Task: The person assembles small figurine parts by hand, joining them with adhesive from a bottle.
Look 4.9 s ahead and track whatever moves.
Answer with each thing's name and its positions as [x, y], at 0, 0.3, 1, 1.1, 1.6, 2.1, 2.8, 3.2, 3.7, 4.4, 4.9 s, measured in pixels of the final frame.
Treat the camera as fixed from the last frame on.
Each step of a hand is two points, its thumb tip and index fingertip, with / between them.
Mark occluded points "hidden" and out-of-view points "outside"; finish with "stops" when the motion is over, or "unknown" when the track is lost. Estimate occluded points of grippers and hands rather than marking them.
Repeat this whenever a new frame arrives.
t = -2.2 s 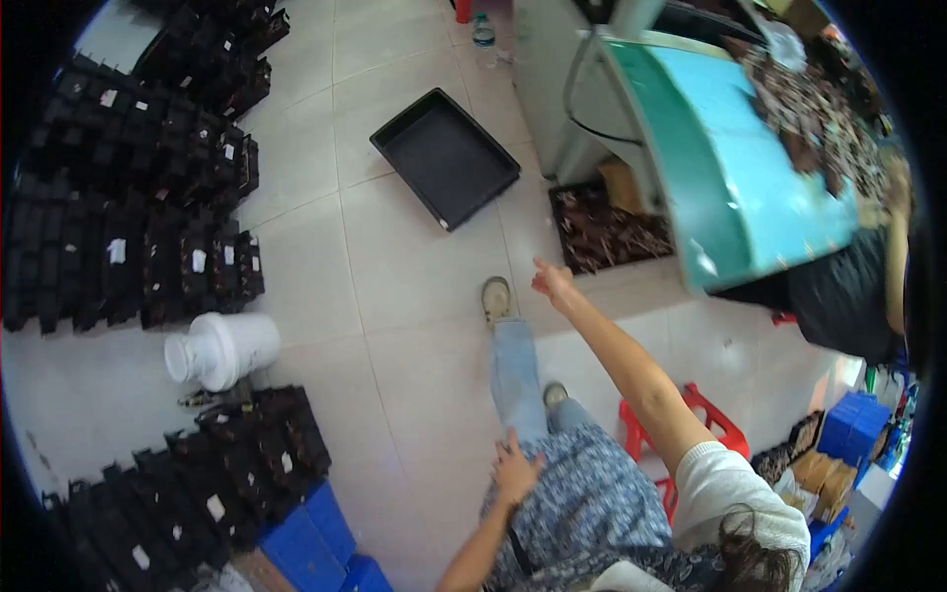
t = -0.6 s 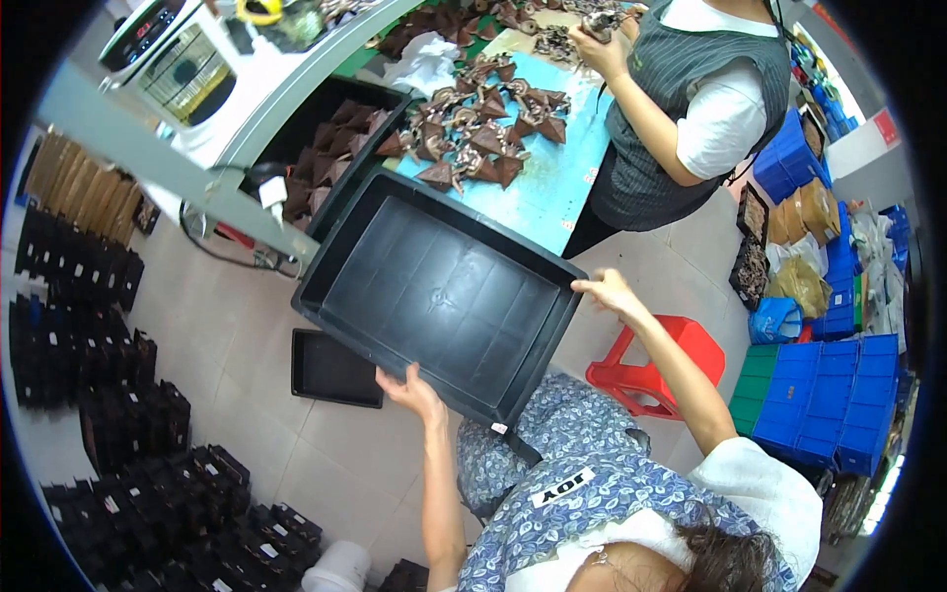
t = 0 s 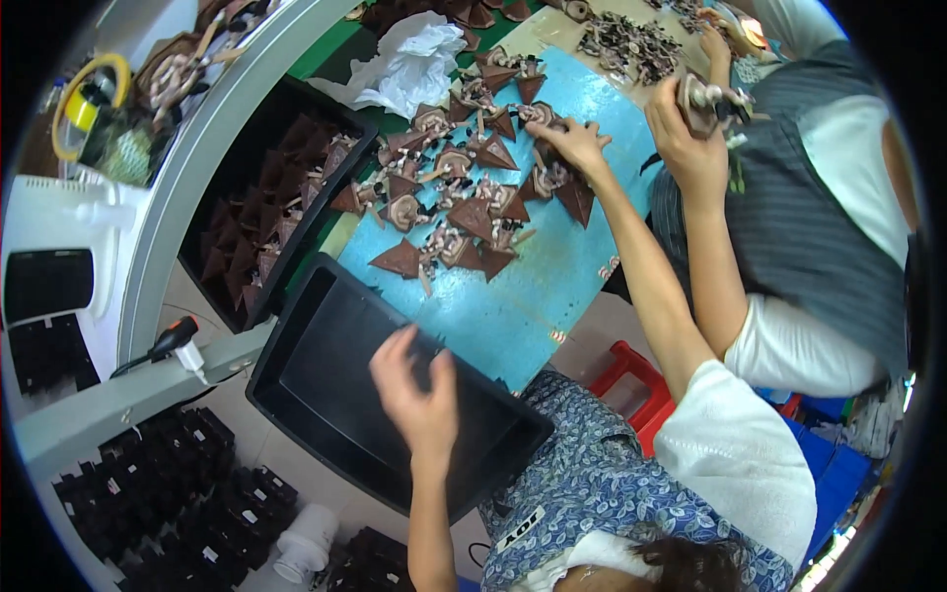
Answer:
figurine on brown pointed base: hidden hidden [530, 235] [522, 252] [414, 310] [386, 363] [425, 445] [434, 418] [415, 417] [294, 393] [294, 393]
figurine on brown pointed base: hidden hidden hidden hidden hidden hidden hidden hidden hidden [473, 267] [449, 338]
figurine on brown pointed base: hidden hidden [504, 51] [501, 57] [516, 109] [530, 169] stops
left hand: [445, 354]/[414, 329] [560, 249]/[525, 176] [548, 263]/[531, 227] [533, 276]/[505, 243] [423, 320]/[411, 294] [406, 395]/[360, 351] [360, 431]/[386, 427] [395, 408]/[437, 391] [363, 400]/[396, 390] [380, 384]/[355, 367] [401, 388]/[426, 353]
right hand: [526, 132]/[557, 123] [499, 136]/[533, 117] [502, 65]/[500, 35] [491, 79]/[483, 47] [505, 119]/[534, 86] [484, 215]/[494, 196] [434, 471]/[428, 467] [436, 464]/[461, 451] [449, 461]/[452, 437] [460, 294]/[462, 253] [442, 403]/[454, 315]

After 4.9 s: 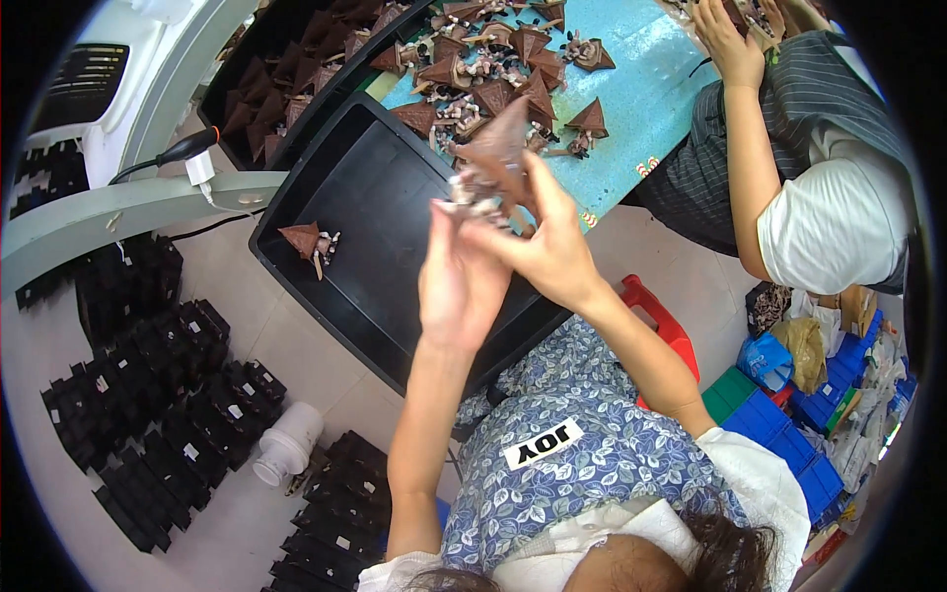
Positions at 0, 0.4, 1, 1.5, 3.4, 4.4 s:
figurine on brown pointed base: [490, 166] [433, 251] [512, 317] [514, 372] [301, 299] [301, 299]
left hand: [431, 206]/[462, 179] [370, 217]/[439, 191] [433, 244]/[474, 244] [442, 282]/[469, 305] [168, 586]/outside unknown
right hand: [476, 218]/[503, 131] [472, 268]/[489, 198] [517, 340]/[493, 340] [503, 398]/[512, 365] unknown

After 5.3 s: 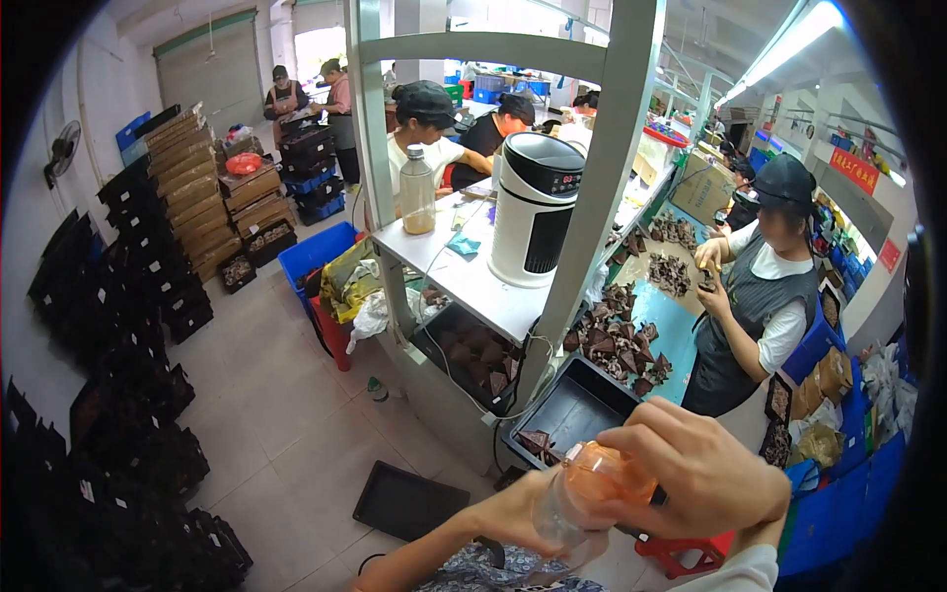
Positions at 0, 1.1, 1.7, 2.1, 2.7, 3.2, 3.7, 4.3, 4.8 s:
clear plastic water bottle: [570, 518] [527, 523] [535, 539] [505, 506] [490, 467] [482, 453] [477, 450] [480, 435] [476, 437]
orange bottle lid with strap: [607, 478] [682, 430] [762, 369] [750, 385] [721, 388] [718, 397] [711, 401] [712, 407] [711, 411]
left hand: [570, 549]/[591, 485] [465, 577]/[548, 524] [568, 532]/[579, 478] [571, 520]/[564, 528] [565, 486]/[546, 512] [562, 477]/[528, 511] [559, 471]/[530, 507] [554, 462]/[533, 502] [559, 469]/[532, 524]
right hand: [615, 489]/[608, 434] [689, 474]/[725, 472] [756, 415]/[771, 376] [769, 428]/[769, 389] [751, 418]/[740, 380] [748, 420]/[733, 383] [750, 414]/[731, 384] [749, 421]/[729, 382] [748, 426]/[726, 385]

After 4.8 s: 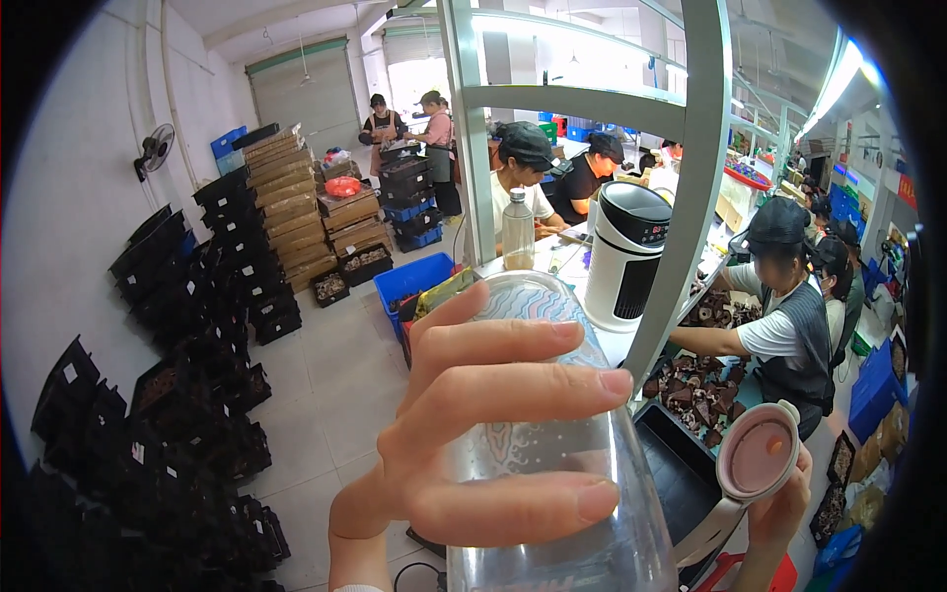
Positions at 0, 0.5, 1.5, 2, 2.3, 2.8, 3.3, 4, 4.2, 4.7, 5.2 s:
clear plastic water bottle: [547, 448] [552, 443] [550, 431] [547, 478] [553, 530] [542, 495] [548, 528] [572, 483] [560, 490] [540, 488] [503, 409]
orange bottle lid with strap: [759, 453] [755, 456] [748, 452] [764, 469] [784, 474] [580, 458] [590, 495] [609, 460] [593, 460] [553, 462] [520, 368]
left hand: [611, 476]/[587, 482] [614, 470]/[598, 469] [607, 463]/[603, 491] [587, 485]/[580, 448] [570, 505]/[558, 430] [549, 530]/[553, 458] [521, 560]/[572, 497] [567, 509]/[572, 446] [558, 515]/[570, 452] [538, 526]/[558, 459] [511, 447]/[520, 381]
right hand: [788, 465]/[773, 426] [784, 467]/[770, 423] [784, 465]/[770, 415] [787, 474]/[780, 418] [778, 453]/[776, 385] [593, 462]/[553, 414] [592, 486]/[559, 445] [584, 445]/[598, 399] [601, 482]/[552, 426] [559, 492]/[523, 457] [525, 398]/[496, 346]

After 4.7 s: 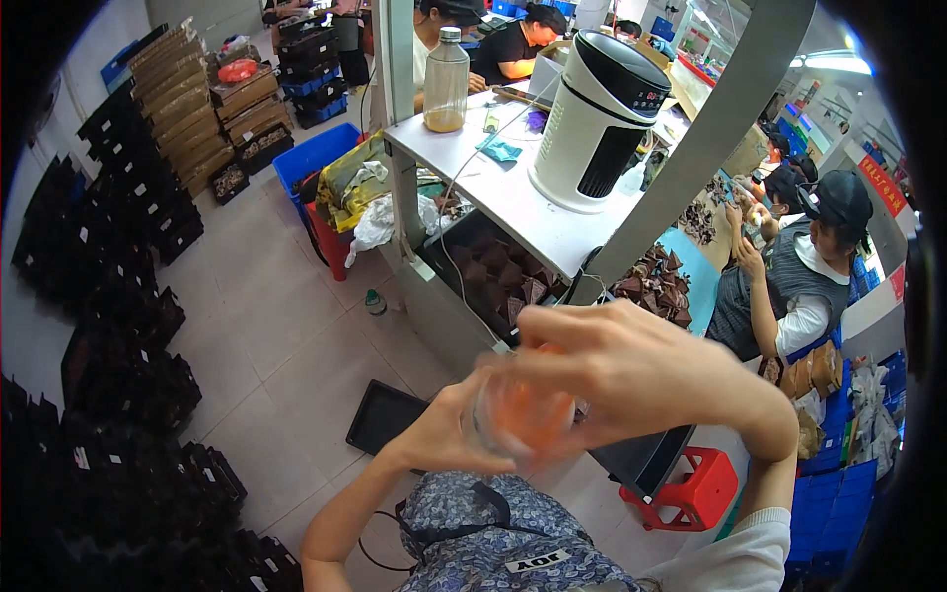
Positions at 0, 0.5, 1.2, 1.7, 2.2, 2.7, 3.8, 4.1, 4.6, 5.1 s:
figurine on brown pointed base: hidden hidden hidden hidden hidden hidden [709, 342] [707, 349] [712, 339] [601, 433]
clear plastic water bottle: [500, 414] [446, 319] [427, 98] [433, 101] [490, 113] [566, 135] hidden hidden hidden hidden
orange bottle lid with strap: [530, 406] [484, 278] [436, 38] [433, 45] [494, 56] [578, 81] hidden hidden hidden hidden
left hand: [509, 474]/[526, 385] [464, 374]/[467, 279] [457, 114]/[409, 81] [434, 126]/[387, 95] [598, 449]/[594, 468] [651, 480]/[646, 473] [672, 352]/[679, 338] [664, 354]/[680, 343] [679, 342]/[689, 335] [580, 421]/[576, 427]
right hand: [549, 459]/[496, 415] [493, 323]/[441, 240] [694, 337]/[698, 327] [723, 454]/[718, 453] [812, 431]/[804, 425] [707, 379]/[702, 373] [713, 353]/[706, 354] [710, 367]/[707, 350] [712, 371]/[715, 343] [693, 399]/[692, 389]

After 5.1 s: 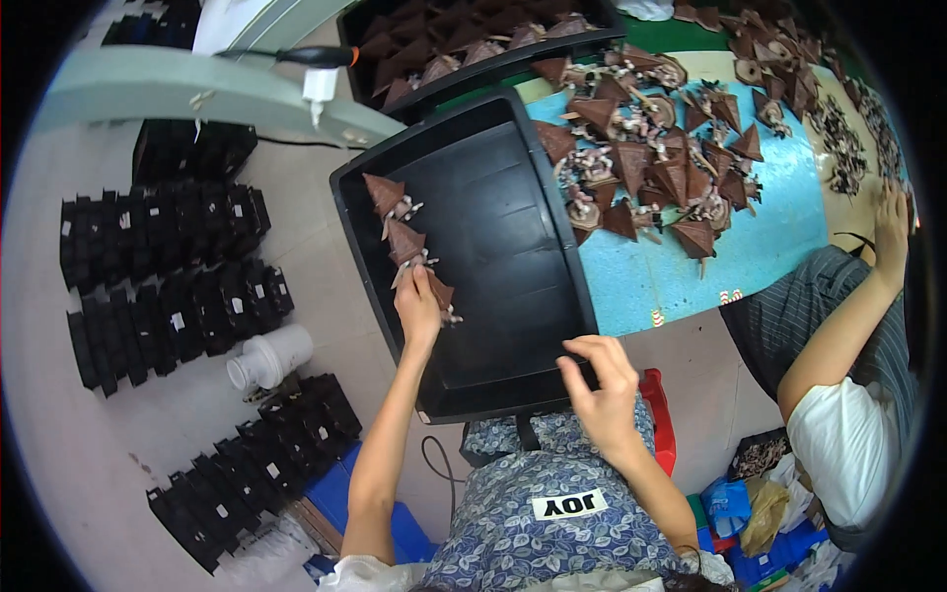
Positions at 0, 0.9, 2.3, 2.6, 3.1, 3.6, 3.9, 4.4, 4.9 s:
figurine on brown pointed base: [438, 295] [491, 365] [458, 423] [482, 430] [433, 302] [419, 273] [420, 281] stops
figurine on brown pointed base: [562, 145] [562, 145] [562, 145] [562, 145] [562, 145] [562, 145] [559, 140] [532, 205] [524, 307]
left hand: [424, 263]/[430, 269] [472, 312]/[502, 318] [434, 339]/[503, 322] [456, 346]/[519, 336] [467, 299]/[455, 278] [459, 296]/[429, 250] [517, 302]/[489, 264] [494, 175]/[537, 169] [491, 250]/[515, 256]
right hand: [567, 358]/[575, 343] [530, 371]/[525, 330] [528, 402]/[495, 345] [540, 412]/[516, 357] [574, 341]/[575, 303] [580, 171]/[577, 130] [555, 169]/[558, 120] [580, 246]/[617, 174] [526, 362]/[542, 331]

